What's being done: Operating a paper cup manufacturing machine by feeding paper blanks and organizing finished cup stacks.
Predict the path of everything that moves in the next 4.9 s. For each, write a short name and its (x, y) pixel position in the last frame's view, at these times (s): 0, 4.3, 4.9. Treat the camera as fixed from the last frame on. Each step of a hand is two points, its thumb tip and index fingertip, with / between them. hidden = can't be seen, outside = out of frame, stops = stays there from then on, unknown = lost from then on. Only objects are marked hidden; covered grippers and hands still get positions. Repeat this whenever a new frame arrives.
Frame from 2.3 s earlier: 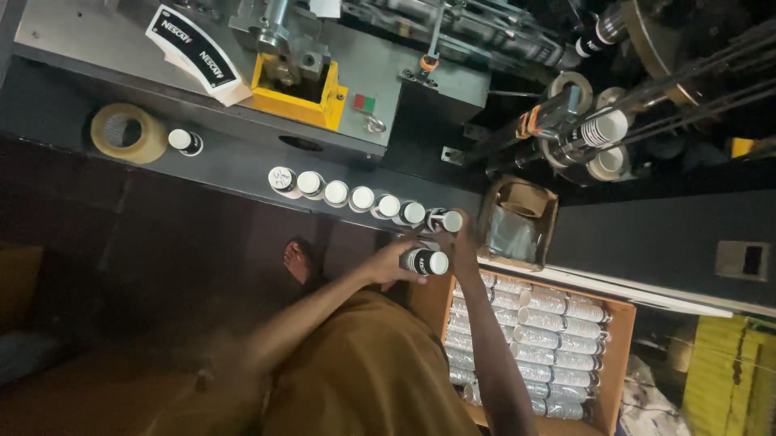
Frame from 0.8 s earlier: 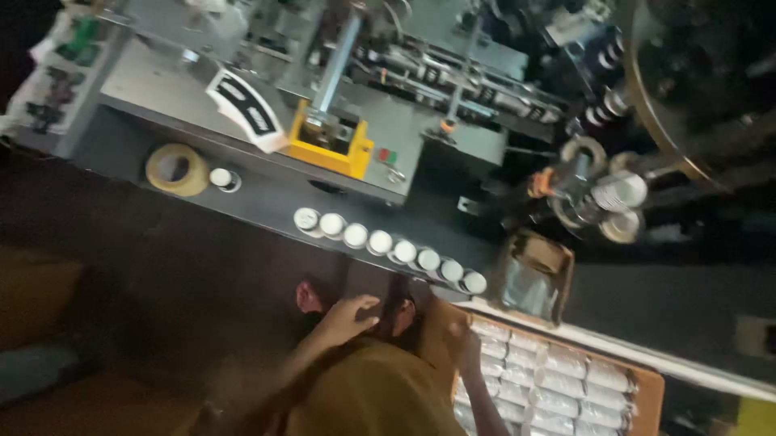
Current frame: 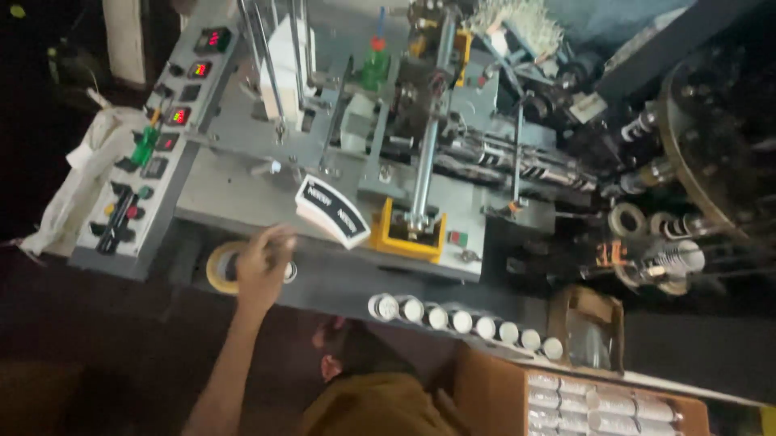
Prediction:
bunch of Nescafe paper blanks: (332, 211) (370, 197) (274, 177)
left hand: (291, 243)/(286, 227) (241, 178)/(243, 167) (219, 160)/(232, 123)
right hand: (440, 370)/(450, 353) (373, 224)/(375, 215) (257, 204)/(262, 166)

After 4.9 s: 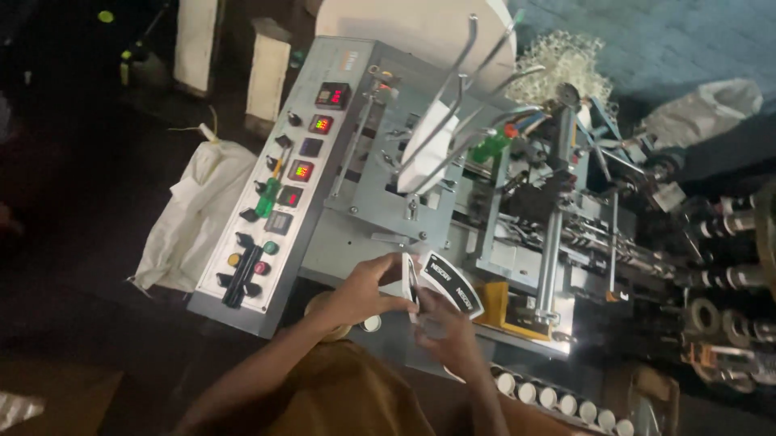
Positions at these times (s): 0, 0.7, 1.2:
bunch of Nescafe paper blanks: (411, 286) (361, 246) (358, 256)
left hand: (414, 310)/(418, 262) (356, 258)/(342, 214) (357, 268)/(354, 232)
right hand: (414, 331)/(419, 290) (375, 288)/(389, 255) (371, 296)/(379, 274)

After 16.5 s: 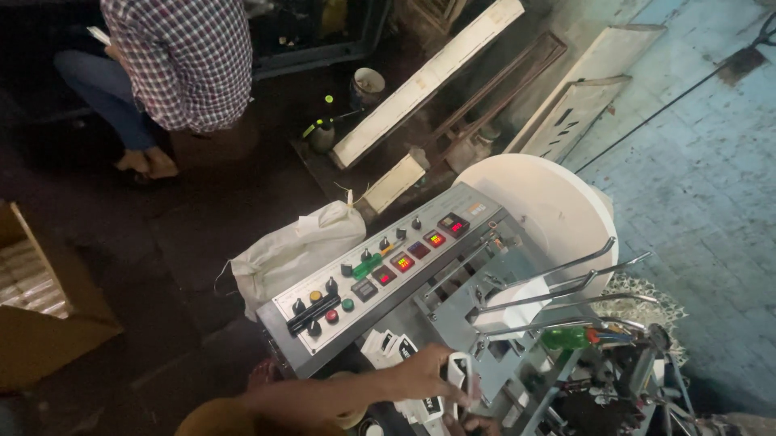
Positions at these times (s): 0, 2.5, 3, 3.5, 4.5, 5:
bunch of Nescafe paper blanks: (460, 380) hidden (469, 410) (473, 378) hidden hidden
pile of Nescafe paper blanks: (395, 356) (418, 392) (397, 353) (397, 353) (421, 396) (414, 397)
left hand: (462, 405)/(469, 384) (401, 393)/(436, 357) outside/(473, 398) (475, 403)/(482, 380) (404, 405)/(441, 357) (436, 418)/(456, 365)

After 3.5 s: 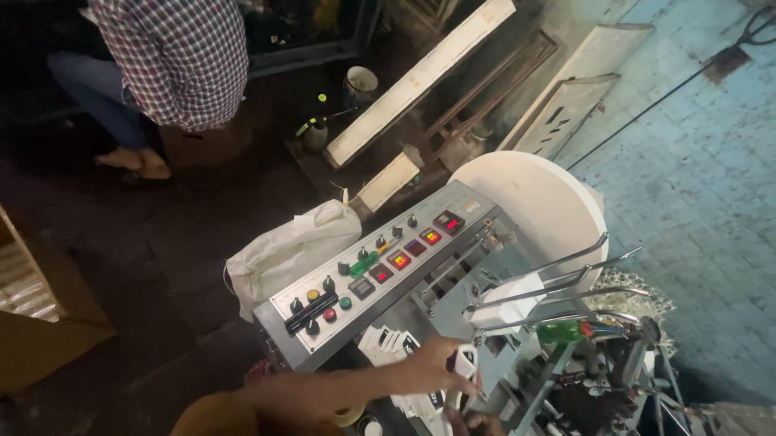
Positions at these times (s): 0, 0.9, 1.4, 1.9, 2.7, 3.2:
bunch of Nescafe paper blanks: (464, 373) hidden hidden (461, 401) (458, 403) (439, 379)
pile of Nescafe paper blanks: (392, 350) (416, 393) (411, 394) (405, 366) stops
left hand: (470, 398)/(475, 375) (398, 402)/(433, 354) (431, 414)/(448, 362) (467, 415)/(477, 341) (457, 427)/(474, 393) (424, 397)/(453, 331)

